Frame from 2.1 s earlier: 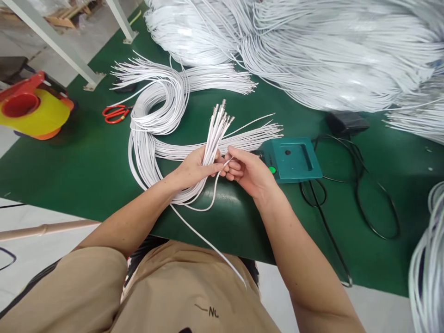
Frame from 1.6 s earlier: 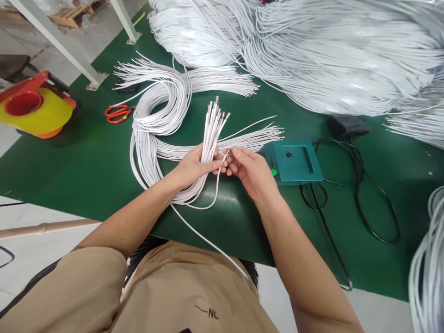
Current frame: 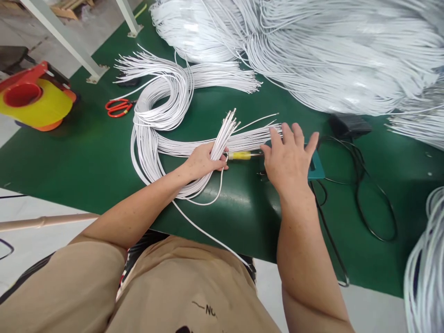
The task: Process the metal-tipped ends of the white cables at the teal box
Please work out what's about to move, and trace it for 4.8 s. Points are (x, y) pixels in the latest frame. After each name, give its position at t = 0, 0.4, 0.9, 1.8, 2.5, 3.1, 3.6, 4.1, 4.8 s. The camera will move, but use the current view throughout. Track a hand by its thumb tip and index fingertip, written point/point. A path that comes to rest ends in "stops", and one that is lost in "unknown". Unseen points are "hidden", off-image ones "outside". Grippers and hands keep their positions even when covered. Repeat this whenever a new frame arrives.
bundle of white metal-tipped cables: (219, 147) (210, 144) (214, 143) (209, 142) (212, 143) (212, 144) (216, 145) (219, 147) (209, 141)
left hand: (226, 165)/(227, 153) (224, 160)/(224, 145) (226, 157)/(226, 152) (230, 159)/(219, 152) (229, 159)/(220, 153) (229, 158)/(229, 146) (229, 160)/(228, 149) (226, 162)/(228, 153) (224, 156)/(221, 145)
right hand: (261, 145)/(262, 132) (234, 159)/(233, 155) (213, 193)/(220, 207) (229, 147)/(234, 155) (233, 142)/(235, 157) (232, 152)/(229, 159) (253, 156)/(246, 158) (257, 149)/(255, 145) (206, 188)/(209, 195)

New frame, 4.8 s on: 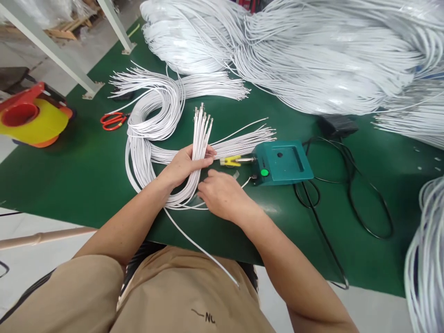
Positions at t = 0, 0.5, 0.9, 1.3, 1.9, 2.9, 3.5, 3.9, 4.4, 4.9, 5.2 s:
bundle of white metal-tipped cables: (199, 148) (207, 153) (201, 150) (200, 151) (203, 152) (207, 153) (212, 154) (206, 152) (202, 151) stops
left hand: (214, 162)/(212, 152) (221, 167)/(220, 163) (220, 165)/(211, 158) (221, 163)/(209, 158) (221, 167)/(211, 161) (221, 167)/(221, 154) (220, 170)/(220, 158) (219, 168)/(217, 155) (217, 165)/(216, 155) (220, 166)/(215, 160) (221, 167)/(211, 159)
right hand: (198, 195)/(202, 201) (227, 146)/(230, 154) (213, 155)/(217, 156) (220, 153)/(225, 161) (222, 147)/(227, 164) (240, 160)/(236, 159) (243, 157)/(237, 160) (255, 147)/(257, 136) (194, 209)/(206, 217) (219, 153)/(222, 159) (216, 153)/(220, 159)

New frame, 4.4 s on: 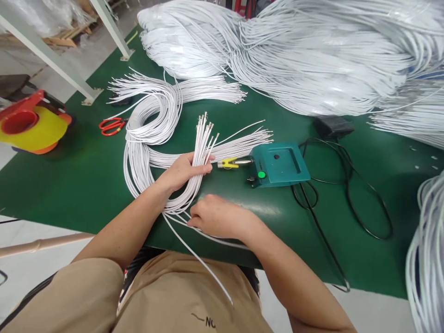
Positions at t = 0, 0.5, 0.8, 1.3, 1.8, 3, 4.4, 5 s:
bundle of white metal-tipped cables: (200, 154) (201, 153) (200, 154) (201, 155) (199, 154) (200, 154) (210, 156) (203, 154)
left hand: (214, 168)/(213, 158) (217, 169)/(212, 163) (218, 169)/(208, 162) (218, 170)/(207, 165) (217, 169)/(206, 163) (215, 168)/(217, 158) (219, 170)/(219, 161) (216, 168)/(215, 157)
right hand: (192, 213)/(204, 220) (215, 156)/(218, 162) (213, 156)/(217, 162) (219, 148)/(218, 163) (217, 153)/(222, 167) (218, 159)/(216, 165) (241, 162)/(235, 166) (245, 151)/(247, 138)

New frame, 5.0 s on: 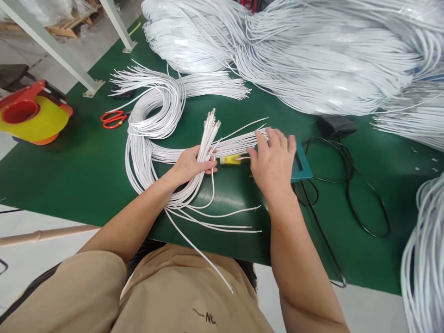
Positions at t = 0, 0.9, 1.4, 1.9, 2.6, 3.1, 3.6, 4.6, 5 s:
left hand: (218, 164)/(217, 153) (216, 167)/(212, 157) (219, 165)/(209, 157) (222, 168)/(211, 161) (219, 165)/(221, 149) (218, 160)/(218, 151) (222, 163)/(220, 152) (214, 161)/(212, 155) (211, 161)/(214, 150)
right hand: (248, 147)/(251, 135) (216, 161)/(217, 170) (217, 153)/(218, 158) (219, 145)/(219, 160) (218, 154)/(217, 158) (227, 155)/(224, 154) (243, 156)/(238, 159) (203, 179)/(202, 181) (210, 176)/(210, 187)

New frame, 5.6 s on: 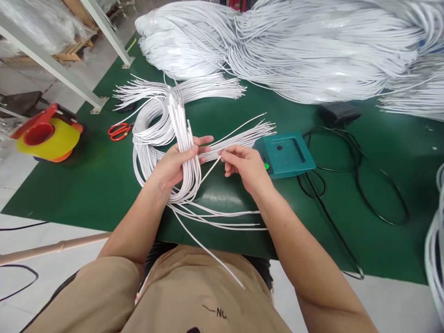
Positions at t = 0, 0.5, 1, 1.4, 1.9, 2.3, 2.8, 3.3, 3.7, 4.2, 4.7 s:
bundle of white metal-tipped cables: (186, 142) (201, 150) (201, 151) (204, 151) (199, 150) (205, 152) (203, 151) (206, 151) (209, 151) (207, 151) (201, 149)
left hand: (206, 151)/(206, 148) (222, 164)/(212, 159) (221, 163)/(212, 159) (227, 165)/(214, 163) (219, 162)/(214, 151) (221, 166)/(223, 154) (220, 164)/(220, 154) (223, 162)/(219, 153) (224, 164)/(221, 154) (221, 165)/(217, 155) (216, 161)/(214, 154)
right hand: (218, 154)/(220, 158) (219, 154)/(222, 160) (218, 154)/(219, 157) (221, 146)/(223, 160) (220, 148)/(220, 159) (220, 159)/(221, 161) (221, 156)/(220, 165) (241, 158)/(238, 156) (241, 155)/(239, 157) (254, 143)/(254, 134) (209, 188)/(210, 192)

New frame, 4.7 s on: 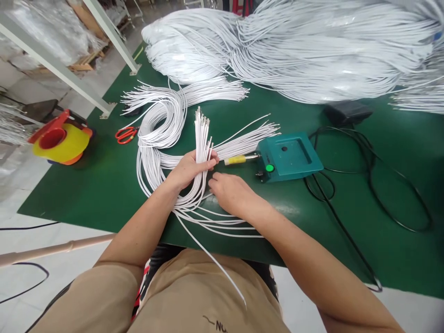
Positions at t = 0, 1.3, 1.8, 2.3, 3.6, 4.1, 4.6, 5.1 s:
bundle of white metal-tipped cables: (203, 151) (211, 155) (206, 153) (210, 156) (214, 155) (213, 155) (205, 153) (209, 156)
left hand: (217, 162)/(216, 155) (230, 170)/(221, 166) (225, 166)/(217, 161) (226, 166)/(227, 152) (224, 169)/(224, 157) (224, 169)/(223, 157) (219, 164)/(217, 158) (225, 172)/(219, 164)
right hand: (211, 190)/(212, 194) (224, 148)/(226, 162) (225, 152)/(226, 160) (229, 156)/(226, 164) (245, 156)/(241, 160) (258, 145)/(260, 132) (210, 185)/(207, 186) (221, 156)/(224, 157)

